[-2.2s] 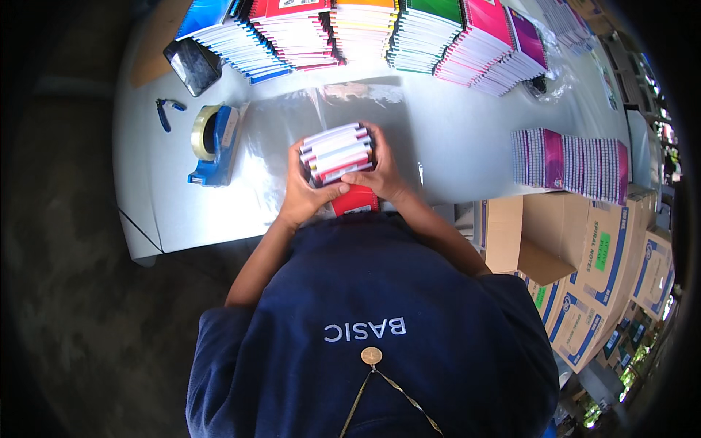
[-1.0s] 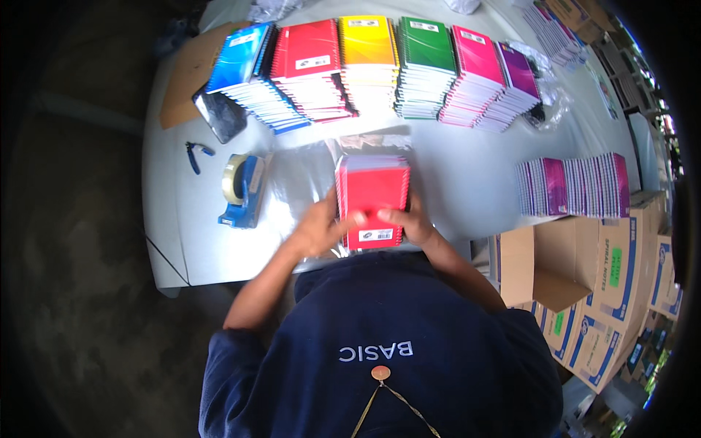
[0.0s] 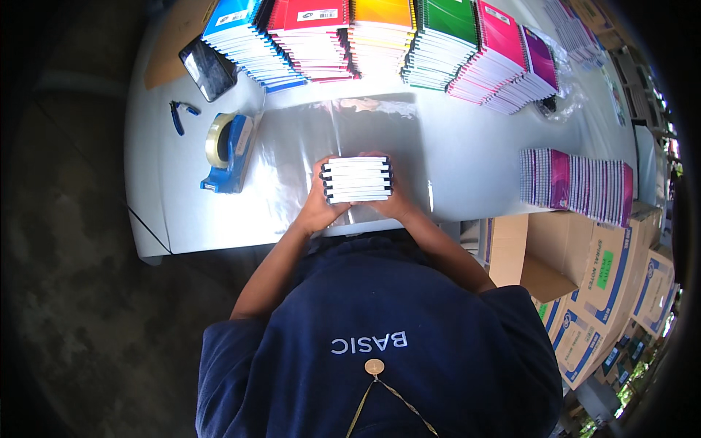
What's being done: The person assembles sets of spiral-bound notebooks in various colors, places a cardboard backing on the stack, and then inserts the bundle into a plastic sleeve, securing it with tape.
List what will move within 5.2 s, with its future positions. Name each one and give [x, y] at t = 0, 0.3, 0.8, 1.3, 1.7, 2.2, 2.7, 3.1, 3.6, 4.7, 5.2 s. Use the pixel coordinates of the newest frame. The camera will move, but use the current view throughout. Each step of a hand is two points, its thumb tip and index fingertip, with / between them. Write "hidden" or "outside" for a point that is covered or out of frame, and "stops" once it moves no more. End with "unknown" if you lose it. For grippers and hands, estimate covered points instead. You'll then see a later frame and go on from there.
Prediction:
stack of assorted spiral notebooks: [357, 180] [345, 153] [340, 156] [340, 156] [340, 156] [340, 156] [340, 156] [340, 156] [347, 155] stops
blue tape dispenser: [228, 153] [228, 153] [228, 153] [228, 153] [230, 152] [203, 169] [193, 184] stops
left hand: [351, 201]/[342, 163] [346, 183]/[325, 164] [312, 159]/[295, 139] [292, 167]/[277, 154] [246, 167]/[200, 184] [220, 180]/[189, 199] [302, 208]/[339, 219] [270, 185]/[279, 190] [327, 171]/[322, 175] [333, 165]/[327, 133] [355, 227]/[341, 168]
right hand: [352, 198]/[367, 154] [352, 174]/[366, 146] [374, 156]/[381, 137] [406, 162]/[409, 152] [408, 157]/[411, 147] [401, 172]/[417, 156] [406, 186]/[394, 194] [398, 169]/[404, 162] [369, 164]/[372, 170] [343, 178]/[356, 182] [350, 177]/[361, 185]

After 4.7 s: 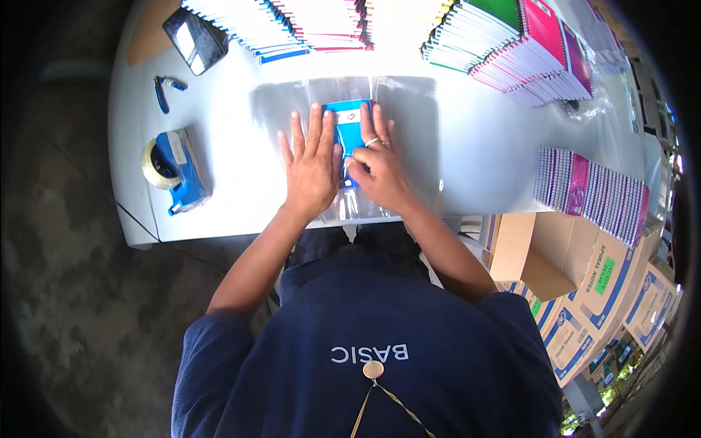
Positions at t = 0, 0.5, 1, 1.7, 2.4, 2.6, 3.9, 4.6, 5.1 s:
stack of assorted spiral notebooks: [349, 140] [351, 142] [349, 143] [347, 141] [344, 137] [356, 124] [360, 111] stops
blue tape dispenser: [177, 170] [177, 170] [172, 168] [196, 133] stops
clear plastic wrapping sheet: [349, 145] [352, 148] [351, 146] [348, 144] [343, 143] [355, 127] [357, 113] stops
left hand: [336, 149]/[331, 113] [359, 219]/[345, 154] [198, 175]/[176, 190] [185, 181]/[193, 185] [323, 132]/[303, 113] [338, 138]/[314, 98] [368, 154]/[372, 141] [365, 141]/[322, 80] [355, 136]/[352, 113]
right hand: [348, 165]/[362, 171] [356, 166]/[368, 174] [365, 161]/[356, 157] [354, 167]/[343, 115] [354, 142]/[389, 96] [361, 146]/[388, 92] [374, 131]/[388, 95] [361, 126]/[387, 79] [376, 97]/[383, 82]

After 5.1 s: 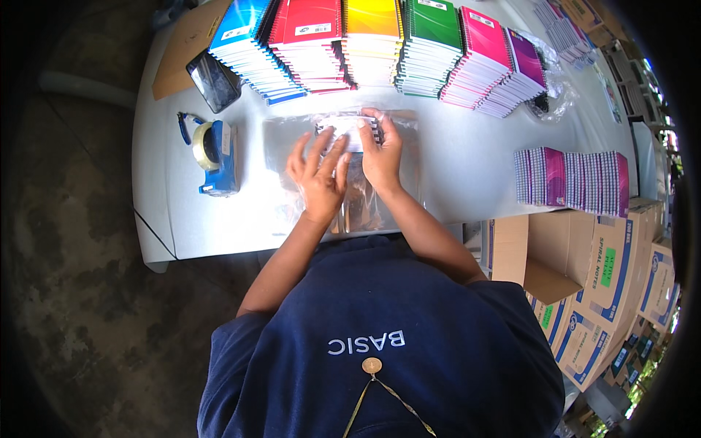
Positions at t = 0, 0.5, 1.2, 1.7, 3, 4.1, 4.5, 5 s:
stack of assorted spiral notebooks: [347, 136] [347, 135] [339, 141] [344, 140] [336, 144] [326, 147] stops
clear plastic wrapping sheet: [347, 138] [347, 138] [340, 144] [344, 144] [336, 145] [326, 150] [326, 147] [325, 144]
left hand: [343, 155]/[339, 138] [346, 128]/[311, 97] [203, 170]/[198, 169] [203, 213]/[209, 213] [328, 145]/[324, 126] [277, 140]/[275, 125] [309, 159]/[294, 136] [346, 179]/[305, 135]
right hand: [358, 123]/[363, 112] [352, 160]/[341, 136] [354, 158]/[351, 134] [356, 154]/[355, 135] [334, 160]/[330, 117] [323, 196]/[361, 115] [327, 141]/[347, 111] [324, 165]/[348, 129]

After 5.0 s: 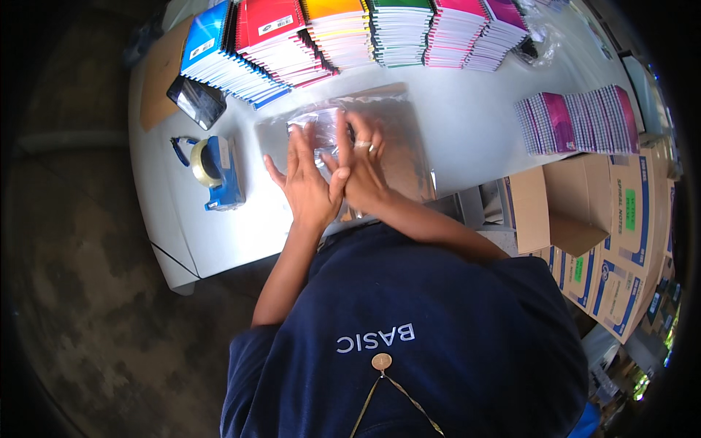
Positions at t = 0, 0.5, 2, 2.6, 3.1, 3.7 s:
stack of assorted spiral notebooks: [319, 131] [329, 124] [314, 137] [323, 136] [331, 134] [360, 150]
clear plastic wrapping sheet: [319, 132] [329, 124] [314, 137] [323, 137] [331, 135] [360, 150]
black smartphone: [197, 102] [197, 102] [197, 102] [197, 102] [208, 79] [178, 57]
left hand: [347, 164]/[297, 129] [319, 124]/[318, 113] [307, 145]/[327, 163] [216, 132]/[203, 140] [226, 92]/[185, 98] [158, 54]/[141, 50]
right hand: [323, 155]/[339, 113] [325, 161]/[315, 142] [339, 147]/[335, 146] [349, 151]/[324, 134] [343, 161]/[323, 126] [382, 152]/[374, 124]

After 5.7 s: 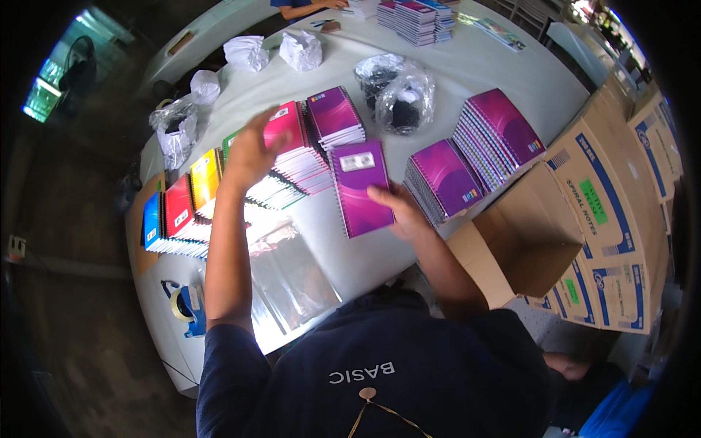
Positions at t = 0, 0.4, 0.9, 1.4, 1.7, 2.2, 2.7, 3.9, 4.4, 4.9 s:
purple spiral notebook: [363, 187] [354, 199] hidden hidden hidden [302, 240] [284, 205] hidden hidden hidden
pink spiral notebook: [285, 128] [280, 129] [345, 196] [329, 211] [330, 212] [306, 222] [342, 247] hidden hidden hidden
green spiral notebook: [233, 143] [233, 143] [233, 143] [241, 150] [241, 149] [329, 242] [332, 244] hidden hidden hidden
yellow spiral notebook: [206, 178] [206, 178] [206, 178] [206, 178] [206, 178] [206, 178] [318, 221] [292, 217] [305, 234] [295, 241]
red spiral notebook: [179, 204] [179, 204] [179, 204] [179, 204] [179, 204] [179, 204] [179, 204] [311, 230] [321, 234] [315, 238]
blue spiral notebook: [152, 219] [152, 219] [152, 219] [152, 219] [152, 219] [152, 219] [152, 219] [152, 219] [152, 219] [204, 208]
left hand: [287, 132]/[275, 106] [281, 155]/[279, 138] [329, 229]/[341, 206] [252, 175]/[248, 160] [235, 168]/[234, 158] [220, 204]/[209, 179] [305, 252]/[289, 227] [307, 266]/[313, 241] [179, 228]/[164, 203] [180, 243]/[168, 230]
right hand: [370, 193]/[358, 181] [363, 193]/[350, 184] [365, 185]/[347, 179] [341, 200]/[326, 200] [348, 191]/[326, 197] [336, 229]/[324, 232] [316, 225]/[308, 209] [322, 214]/[309, 215] [327, 221]/[317, 220] [319, 224]/[312, 220]

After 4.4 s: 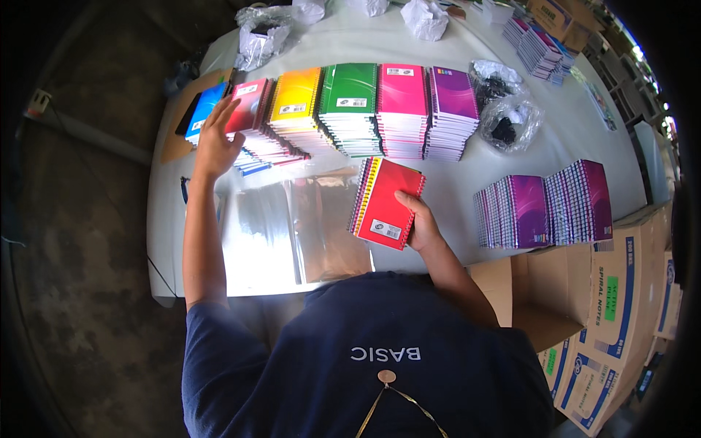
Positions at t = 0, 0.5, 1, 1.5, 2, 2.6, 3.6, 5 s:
red spiral notebook: [390, 204] [384, 204] [379, 266] [371, 274] [318, 275] hidden hidden hidden
blue spiral notebook: [206, 109] [287, 120] [377, 221] [357, 235] [298, 214] hidden hidden hidden
blue spiral notebook: hidden [203, 115] [203, 115] [344, 219] [307, 253] [305, 244] [293, 238] [298, 230]
left hand: [229, 131]/[224, 98] [239, 148]/[231, 128] [239, 147]/[239, 113] [284, 202]/[283, 205] [283, 244]/[264, 209] [305, 250]/[287, 216] [250, 223]/[254, 219] [289, 237]/[289, 246]
right hand: [401, 192]/[386, 186] [392, 192]/[382, 184] [381, 212]/[365, 199] [383, 189]/[345, 207] [305, 254]/[302, 223] [295, 254]/[312, 208] [311, 214]/[300, 217] [302, 226]/[322, 235]

